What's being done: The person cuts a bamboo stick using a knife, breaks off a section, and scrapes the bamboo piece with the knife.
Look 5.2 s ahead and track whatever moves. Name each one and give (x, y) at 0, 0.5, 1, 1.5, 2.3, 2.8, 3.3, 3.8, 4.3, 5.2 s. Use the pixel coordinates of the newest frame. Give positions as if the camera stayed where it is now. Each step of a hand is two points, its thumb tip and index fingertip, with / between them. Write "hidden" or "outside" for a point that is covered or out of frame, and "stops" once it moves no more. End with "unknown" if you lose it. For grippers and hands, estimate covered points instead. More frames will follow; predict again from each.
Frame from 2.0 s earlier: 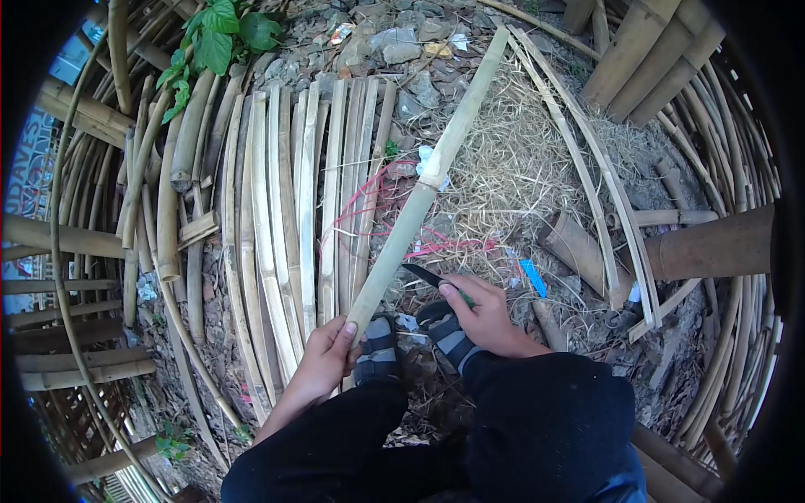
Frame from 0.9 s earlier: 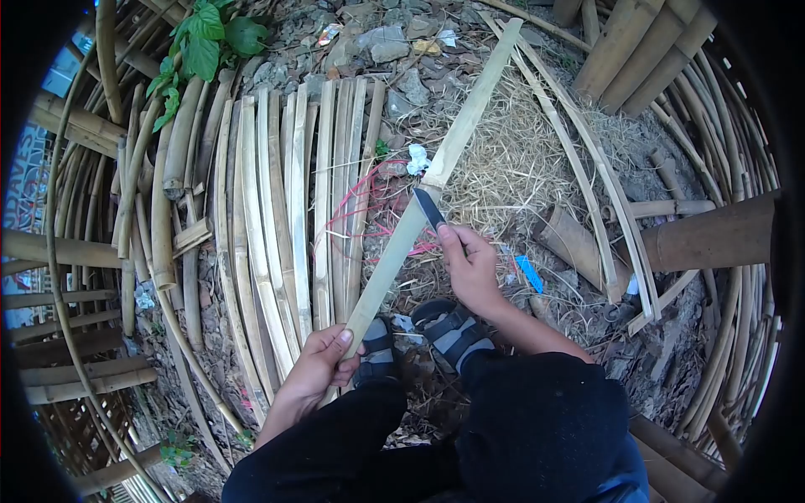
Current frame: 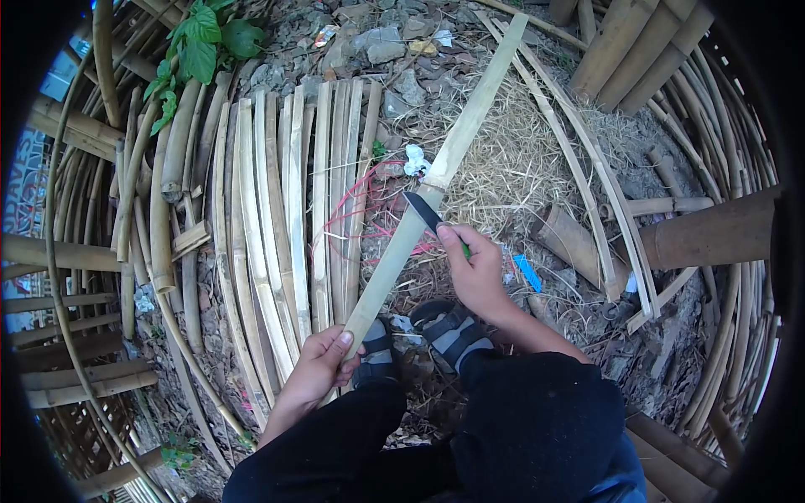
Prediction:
knife with green handle: (438, 228) (430, 235) (436, 228) (426, 235) (425, 230) (409, 255) (396, 272) (389, 292) (408, 260) (412, 257)
right hand: (439, 235)/(436, 241) (437, 238)/(435, 242) (434, 243)/(434, 249) (432, 238)/(434, 246) (425, 242)/(425, 247) (414, 259)/(422, 271) (406, 268)/(412, 276) (402, 282)/(407, 280) (411, 271)/(416, 274) (416, 263)/(419, 269)

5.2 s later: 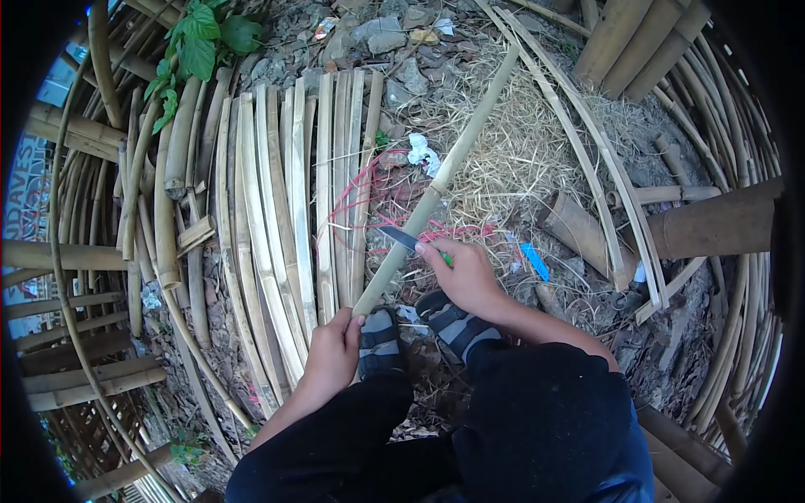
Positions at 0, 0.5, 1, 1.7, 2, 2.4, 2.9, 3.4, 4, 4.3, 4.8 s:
flat pale green bamboo strip: (435, 189) (428, 185) (424, 182) (423, 178) (421, 179) (419, 176) (425, 179) (418, 181) (411, 179) (393, 176) (406, 173)
knife with green handle: (416, 245) (408, 261) (398, 279) (412, 250) (403, 278) (406, 271) (400, 274) (414, 247) (414, 248) (461, 202) (410, 265)
left hand: (360, 318)/(356, 330) (360, 315)/(359, 332) (357, 313)/(357, 330) (356, 314)/(359, 331) (356, 313)/(362, 330) (354, 312)/(363, 329) (357, 313)/(365, 331) (358, 315)/(366, 332) (355, 315)/(364, 334) (345, 310)/(355, 328) (349, 310)/(358, 328)
right hand: (420, 252)/(423, 258) (418, 257)/(423, 264) (410, 272)/(418, 276) (412, 269)/(418, 274) (412, 268)/(420, 272) (416, 266)/(419, 269) (408, 278)/(416, 280) (410, 271)/(421, 277) (414, 265)/(422, 274) (454, 213)/(460, 227) (419, 281)/(408, 262)

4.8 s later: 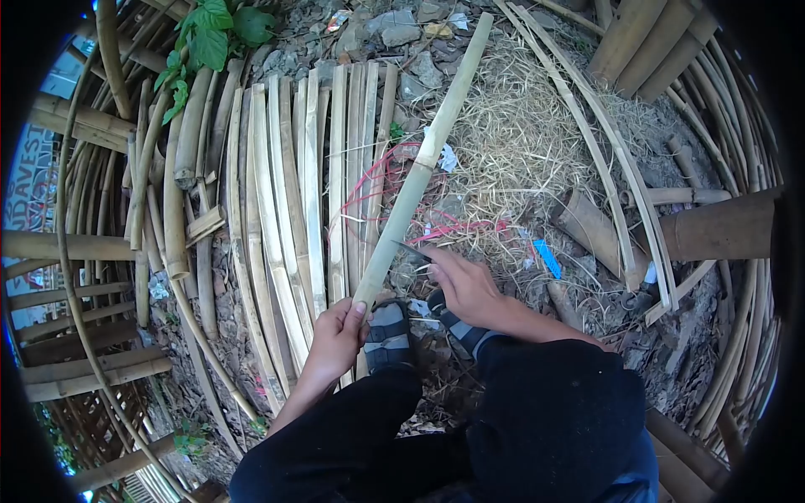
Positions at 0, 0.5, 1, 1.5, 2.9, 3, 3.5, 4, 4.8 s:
flat pale green bamboo strip: (423, 165) (423, 162) (423, 163) (427, 166) (433, 174) (435, 172) (437, 177) (439, 176) (446, 190)
knife with green handle: (425, 258) (402, 257) (409, 250) (398, 270) (401, 256) (402, 252) (405, 245) (404, 250) (417, 244)
right hand: (434, 274)/(423, 254) (444, 285)/(406, 254) (446, 283)/(408, 258) (441, 286)/(406, 259) (440, 277)/(408, 249) (439, 278)/(406, 252) (441, 273)/(410, 246) (435, 270)/(405, 247) (456, 259)/(429, 233)

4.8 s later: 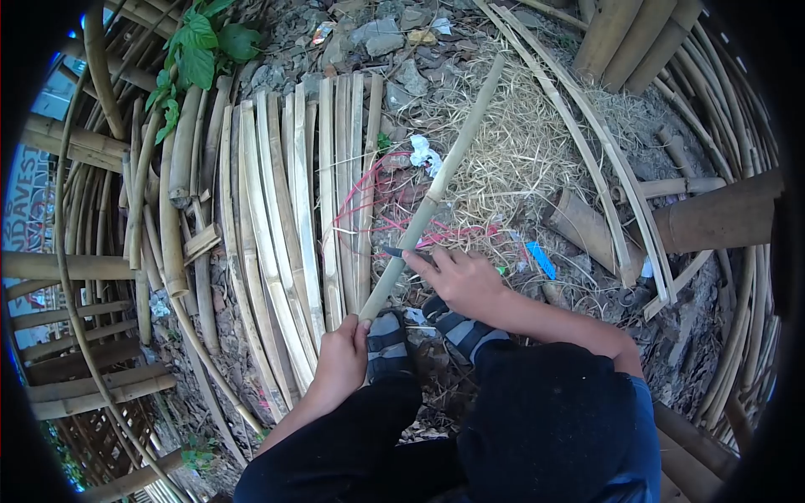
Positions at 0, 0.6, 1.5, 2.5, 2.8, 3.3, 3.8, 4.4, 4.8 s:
flat pale green bamboo strip: (433, 199) (435, 208) (433, 193) (440, 208) (427, 203) (389, 248) (345, 329) (344, 281) (344, 281)
knife with green handle: (406, 254) (440, 217) (451, 206) (431, 261) (490, 177) (510, 198) (492, 222) (495, 253) (486, 262)
left hand: (365, 322)/(361, 335) (366, 324)/(362, 337) (363, 319)/(358, 332) (367, 329)/(360, 342) (361, 331)/(355, 343) (328, 361)/(329, 381) (298, 442)/(296, 447) (292, 340)/(295, 311) (323, 330)/(336, 290)
right hand: (445, 267)/(417, 243) (463, 242)/(434, 216) (442, 217)/(464, 217) (440, 239)/(470, 240) (492, 182)/(514, 198) (504, 198)/(518, 214) (487, 226)/(505, 236) (478, 248)/(490, 251) (472, 259)/(486, 264)

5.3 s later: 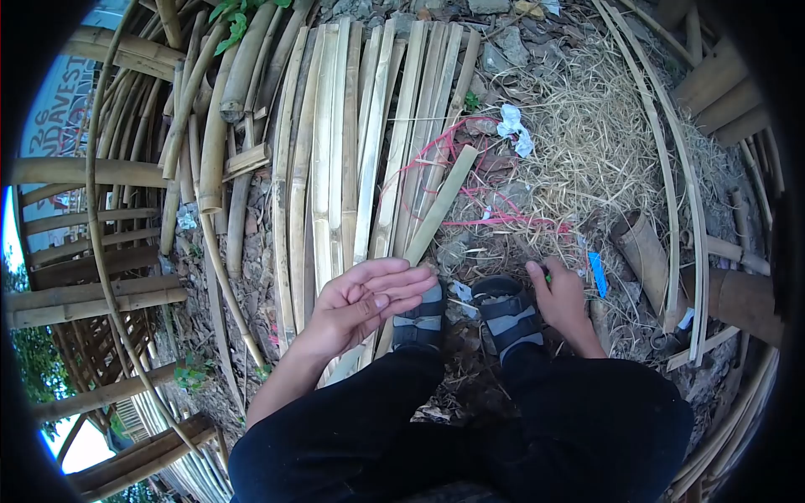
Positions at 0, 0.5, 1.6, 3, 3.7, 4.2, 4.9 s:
flat pale green bamboo strip: (419, 245) (418, 246) (466, 255) (465, 266) stops
knife with green handle: (543, 270) (530, 268) (515, 219) (528, 244) (528, 261) (524, 258) (517, 253)
left hand: (389, 295)/(406, 258) (413, 268)/(402, 255) (446, 286)/(441, 295) (436, 296)/(424, 308) stops
right hand: (531, 264)/(543, 274) (524, 269)/(530, 267) (516, 232)/(526, 226) (524, 257)/(534, 263) (532, 261)/(540, 271) (525, 265)/(533, 274) (525, 256)/(524, 273)

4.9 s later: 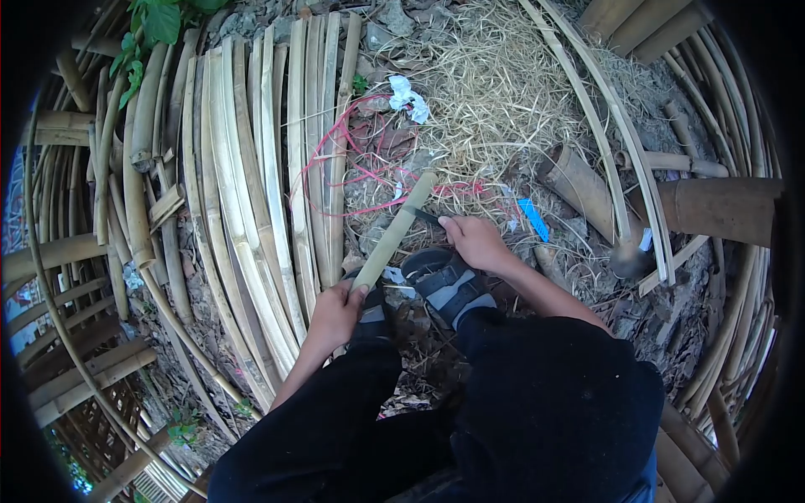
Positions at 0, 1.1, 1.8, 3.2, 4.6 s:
knife with green handle: (436, 221) (428, 224) (430, 223) (424, 232) (421, 227)
right hand: (444, 222)/(450, 239) (431, 224)/(444, 237) (430, 227)/(443, 241) (426, 240)/(441, 249) (424, 232)/(440, 241)

